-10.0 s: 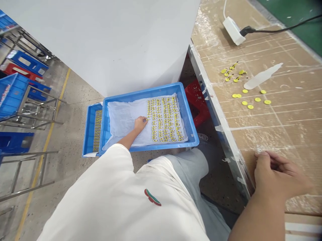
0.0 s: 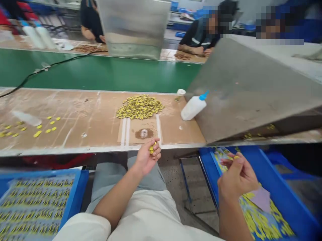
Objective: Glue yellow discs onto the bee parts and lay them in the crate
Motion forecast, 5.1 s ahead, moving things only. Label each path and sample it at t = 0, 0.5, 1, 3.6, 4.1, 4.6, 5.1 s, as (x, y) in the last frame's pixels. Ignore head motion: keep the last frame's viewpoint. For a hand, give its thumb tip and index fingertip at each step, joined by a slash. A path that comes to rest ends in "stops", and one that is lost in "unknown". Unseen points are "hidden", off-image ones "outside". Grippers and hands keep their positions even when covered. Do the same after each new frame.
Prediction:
handful of yellow discs: (151, 150) (172, 159) hidden (146, 150) (141, 149) (135, 148) (130, 144)
single yellow disc: hidden hidden hidden (151, 137) (143, 138) (144, 140) (140, 137)
left hand: (157, 141)/(159, 140) (181, 150)/(180, 145) (186, 153)/(185, 152) (151, 139)/(152, 133) (143, 141)/(145, 137) (138, 138)/(144, 135) (139, 138)/(142, 134)
right hand: (238, 158)/(237, 152) (233, 130)/(232, 132) unknown

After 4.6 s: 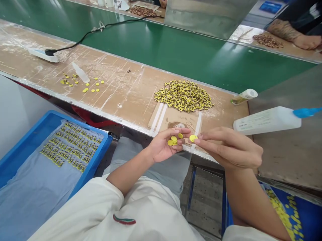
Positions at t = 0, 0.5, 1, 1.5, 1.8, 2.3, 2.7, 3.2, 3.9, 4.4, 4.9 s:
handful of yellow discs: (173, 141) (168, 133) (163, 127) (159, 122) (154, 116) (155, 117) (155, 118) (157, 120) (160, 124) (161, 128) (156, 129)
single yellow disc: (193, 138) (184, 131) (180, 132) (168, 118) (163, 111) (163, 110) (165, 111) (167, 114) (171, 121) (171, 124) (162, 117)
yellow and black bee part: hidden hidden hidden hidden hidden (189, 110) (197, 106) (171, 115) (172, 125) (180, 125) (188, 126)
left hand: (182, 132)/(190, 130) (183, 133)/(187, 128) (181, 132)/(184, 130) (170, 119)/(170, 116) (165, 113)/(165, 108) (164, 110)/(165, 107) (160, 109)/(163, 107) (166, 112)/(166, 111) (172, 123)/(172, 115) (171, 125)/(171, 119) (160, 115)/(163, 112)
right hand: (200, 143)/(197, 144) (190, 137)/(187, 134) (185, 135)/(182, 134) (190, 112)/(192, 107) (189, 111)/(189, 106) (190, 110)/(190, 109) (198, 107)/(200, 104) (173, 118)/(175, 113) (173, 121)/(174, 120) (174, 125)/(178, 122) (191, 124)/(193, 120)

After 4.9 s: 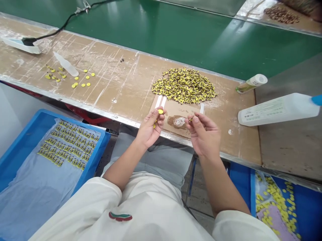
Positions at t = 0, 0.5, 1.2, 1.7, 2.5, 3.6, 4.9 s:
handful of yellow discs: (154, 126) hidden hidden (154, 125) (154, 125) (163, 135) (160, 130)
single yellow disc: (160, 112) (161, 109) (162, 112) (162, 112) (161, 112) (175, 123) (172, 123)
yellow and black bee part: (189, 120) (192, 116) (186, 119) (185, 119) (185, 119) (184, 122) (174, 124)
left hand: (157, 110)/(161, 106) (161, 112)/(161, 105) (161, 115)/(162, 108) (161, 114)/(163, 109) (160, 114)/(161, 109) (173, 125)/(175, 119) (171, 125)/(173, 120)
right hand: (192, 119)/(194, 114) (195, 117)/(197, 111) (188, 120)/(190, 117) (187, 120)/(188, 118) (186, 121)/(187, 118) (188, 123)/(192, 118) (177, 126)/(179, 122)

